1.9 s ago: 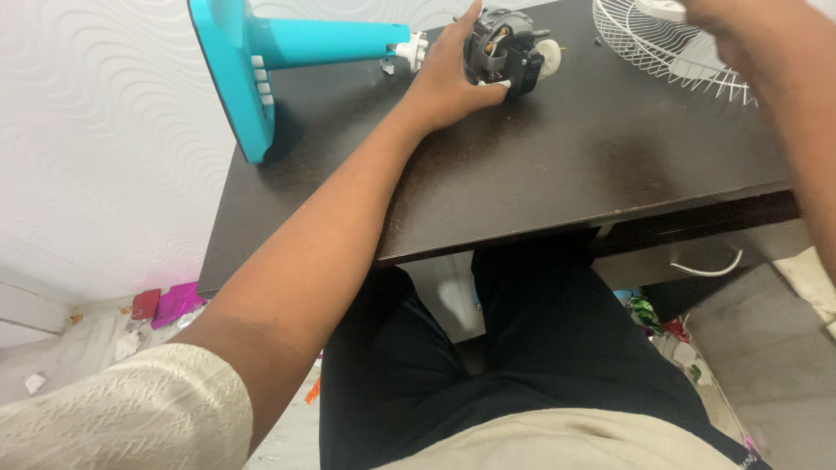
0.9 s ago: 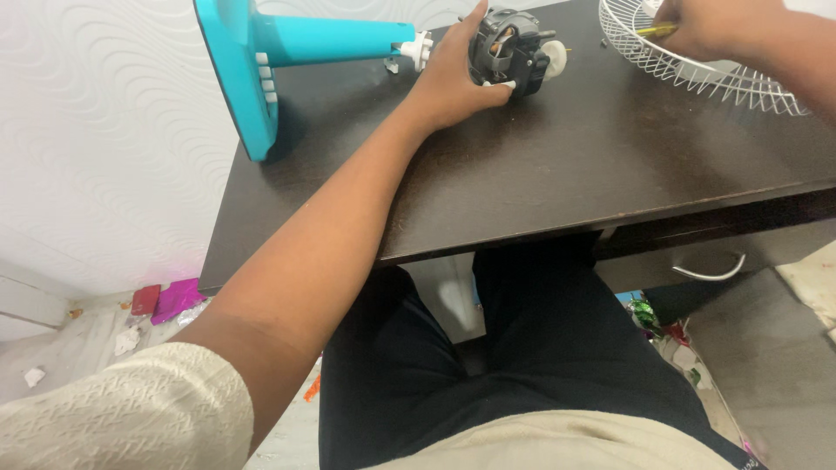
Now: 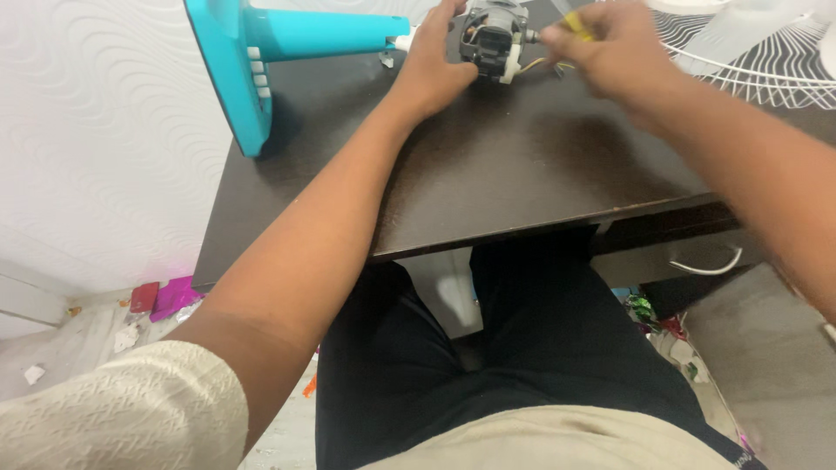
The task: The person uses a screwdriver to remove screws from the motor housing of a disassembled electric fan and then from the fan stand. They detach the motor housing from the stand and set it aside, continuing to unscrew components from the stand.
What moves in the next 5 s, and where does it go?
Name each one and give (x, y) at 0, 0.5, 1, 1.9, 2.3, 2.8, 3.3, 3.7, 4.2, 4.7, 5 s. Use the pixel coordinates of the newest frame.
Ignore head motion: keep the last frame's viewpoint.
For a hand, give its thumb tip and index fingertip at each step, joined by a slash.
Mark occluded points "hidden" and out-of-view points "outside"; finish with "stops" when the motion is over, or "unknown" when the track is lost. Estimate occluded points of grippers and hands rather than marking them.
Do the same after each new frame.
grey metal fan motor: (495, 35) (484, 39) (487, 41) (503, 46) (493, 34) (506, 29) (506, 30) (510, 31) (514, 34) (517, 32) (510, 36)
yellow-handled screwdriver: (576, 25) (540, 49) (535, 53) (551, 31) (524, 18) outside outside outside outside outside outside
round white plastic gear disc: (512, 61) (505, 56) (504, 50) (504, 16) (478, 13) (477, 3) (479, 4) (484, 4) (487, 10) (485, 13) (484, 16)
left hand: (473, 64)/outside (482, 44)/(468, 2) (469, 29)/(464, 3) (507, 41)/(498, 7) (506, 57)/(483, 25) (494, 61)/outside (493, 65)/outside (496, 65)/outside (496, 72)/outside (496, 74)/outside (493, 76)/outside
right hand: (551, 39)/(553, 45) (504, 76)/(516, 47) (501, 70)/(518, 36) (516, 45)/(516, 22) (529, 37)/(513, 27) (547, 9)/outside (535, 3)/(555, 1) outside/(549, 6) (535, 10)/(547, 2) outside outside

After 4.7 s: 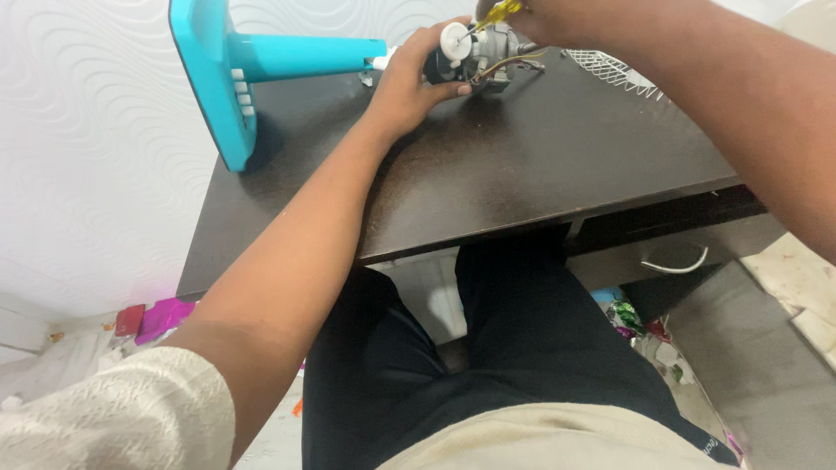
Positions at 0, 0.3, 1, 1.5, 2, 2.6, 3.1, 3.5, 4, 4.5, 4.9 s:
grey metal fan motor: (486, 57) (480, 61) (473, 68) (474, 63) stops
yellow-handled screwdriver: (500, 12) (510, 9) (496, 32) (501, 19) (498, 13) outside (498, 6) (497, 8) (498, 5) (506, 6) outside
right hand: (491, 28)/(488, 12) (485, 26)/(497, 13) (482, 52)/(488, 29) (480, 32)/(482, 15) (469, 23)/(484, 6) (482, 16)/(488, 1) (479, 32)/(480, 4) (480, 31)/(479, 8) (477, 27)/(481, 6) (499, 27)/outside (473, 10)/(491, 2)

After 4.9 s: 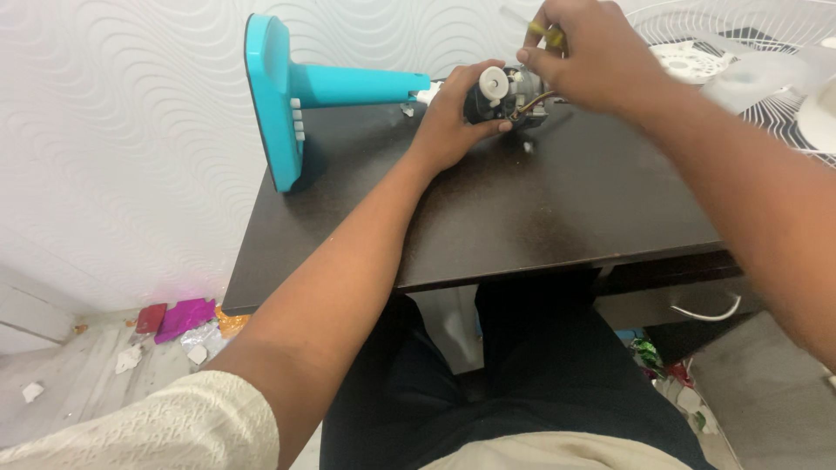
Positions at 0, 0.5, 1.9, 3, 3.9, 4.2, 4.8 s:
grey metal fan motor: (515, 97) (522, 91) (511, 98) (508, 98) (505, 98) (505, 98) (499, 109)
yellow-handled screwdriver: (549, 35) (548, 179) (569, 155) (555, 106) (552, 108) (552, 107) (567, 126)
round white plastic gear disc: (494, 82) (499, 80) (481, 77) (476, 77) (468, 80) (470, 83) (459, 98)
left hand: (508, 132)/(500, 64) (514, 128)/(502, 62) (497, 90)/(481, 64) (471, 65)/(462, 76) (478, 109)/(473, 71) (475, 112)/(470, 75) (466, 107)/(471, 82)
right hand: (520, 54)/(535, 48) (522, 194)/(537, 171) (542, 164)/(544, 157) (527, 115)/(527, 85) (524, 117)/(535, 79) (525, 119)/(539, 77) (553, 150)/(558, 136)

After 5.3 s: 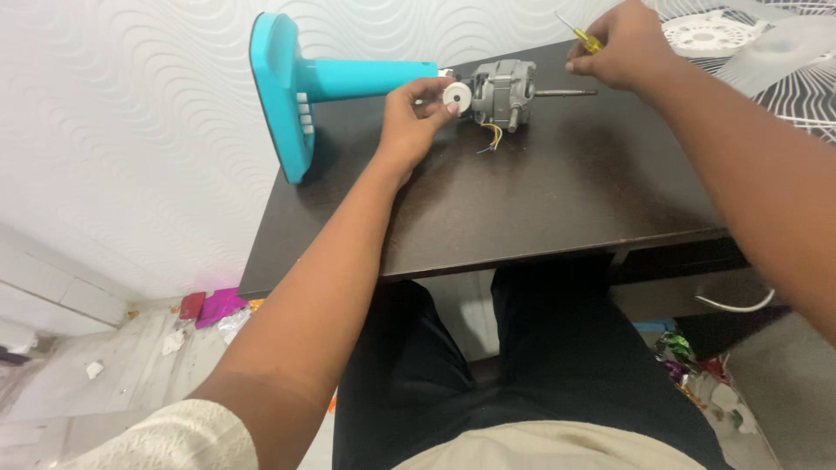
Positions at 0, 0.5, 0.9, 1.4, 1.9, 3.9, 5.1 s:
grey metal fan motor: (503, 94) (503, 94) (497, 98) (490, 102) (494, 102) (490, 109) (490, 109)
yellow-handled screwdriver: (587, 40) (583, 27) (465, 102) hidden hidden hidden (524, 102)
round white plastic gear disc: (457, 97) (459, 98) (460, 95) (450, 115) (450, 210) hidden (474, 64)
left hand: (456, 108)/(453, 82) (456, 110)/(453, 85) (455, 116)/(454, 90) (465, 125)/(441, 116) (448, 109)/(437, 106) unknown
right hand: (572, 69)/(578, 60) (566, 51)/(576, 51) (451, 114)/(460, 86) (482, 132)/(494, 62) (477, 127)/(504, 56) (591, 48)/(599, 54) (483, 50)/(485, 55)

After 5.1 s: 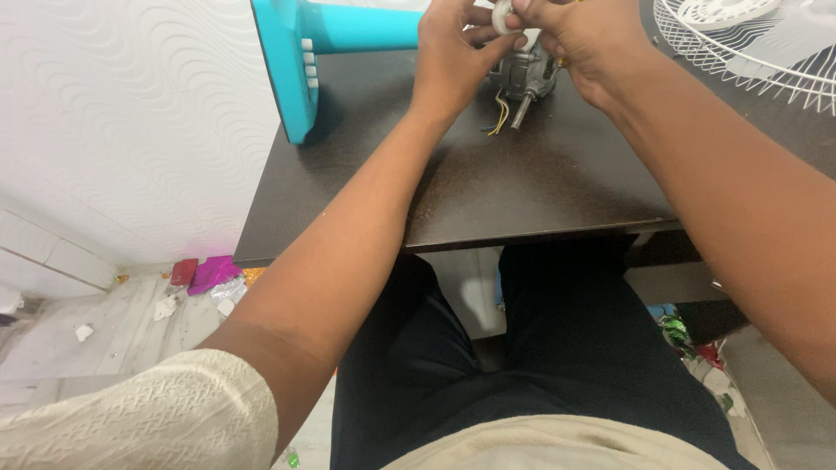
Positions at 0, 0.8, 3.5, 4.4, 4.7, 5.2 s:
grey metal fan motor: (525, 70) (525, 70) (525, 70) (525, 70) (525, 70) (542, 59)
yellow-handled screwdriver: (559, 60) (562, 3) hidden (764, 8) (622, 52) (632, 58)
round white plastic gear disc: (503, 17) (508, 24) (723, 9) hidden hidden hidden
left hand: (519, 33)/outside (522, 39)/(503, 6) (520, 0)/(515, 3) (494, 1)/(489, 9) (450, 54)/(465, 21) (456, 58)/(465, 38)
right hand: outside/(521, 4) (512, 19)/(534, 15) (732, 8)/(753, 4) (717, 33)/(747, 23) (585, 69)/(604, 54) (604, 63)/(610, 54)

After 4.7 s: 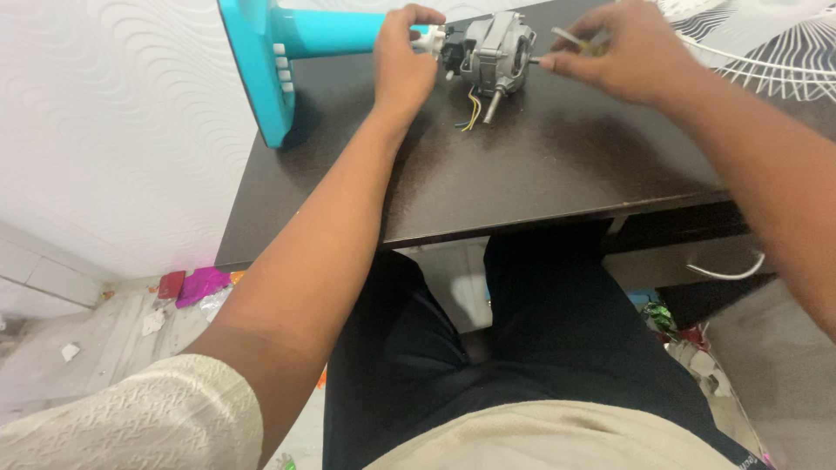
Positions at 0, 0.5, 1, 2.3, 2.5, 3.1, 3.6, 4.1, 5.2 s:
grey metal fan motor: (496, 52) (507, 55) (511, 53) (530, 26) (530, 34) (528, 32) (524, 35) (522, 50) (508, 57)
yellow-handled screwdriver: (588, 47) (599, 52) (586, 59) (626, 26) (624, 33) (630, 22) (621, 23) (607, 37) (538, 26)
left hand: (424, 54)/(436, 21) (430, 58)/(438, 38) (476, 47)/(456, 31) (501, 59)/outside (498, 59)/outside (499, 63)/(453, 3) (506, 83)/(482, 4) (493, 76)/(500, 14) (499, 85)/(502, 14)
right hand: (553, 64)/(572, 50) (572, 58)/(577, 49) (560, 66)/(582, 68) (586, 17)/(599, 16) (580, 23)/(598, 23) (580, 16)/(595, 18) (583, 28)/(588, 27) (565, 24)/(575, 33) (507, 38)/(525, 16)

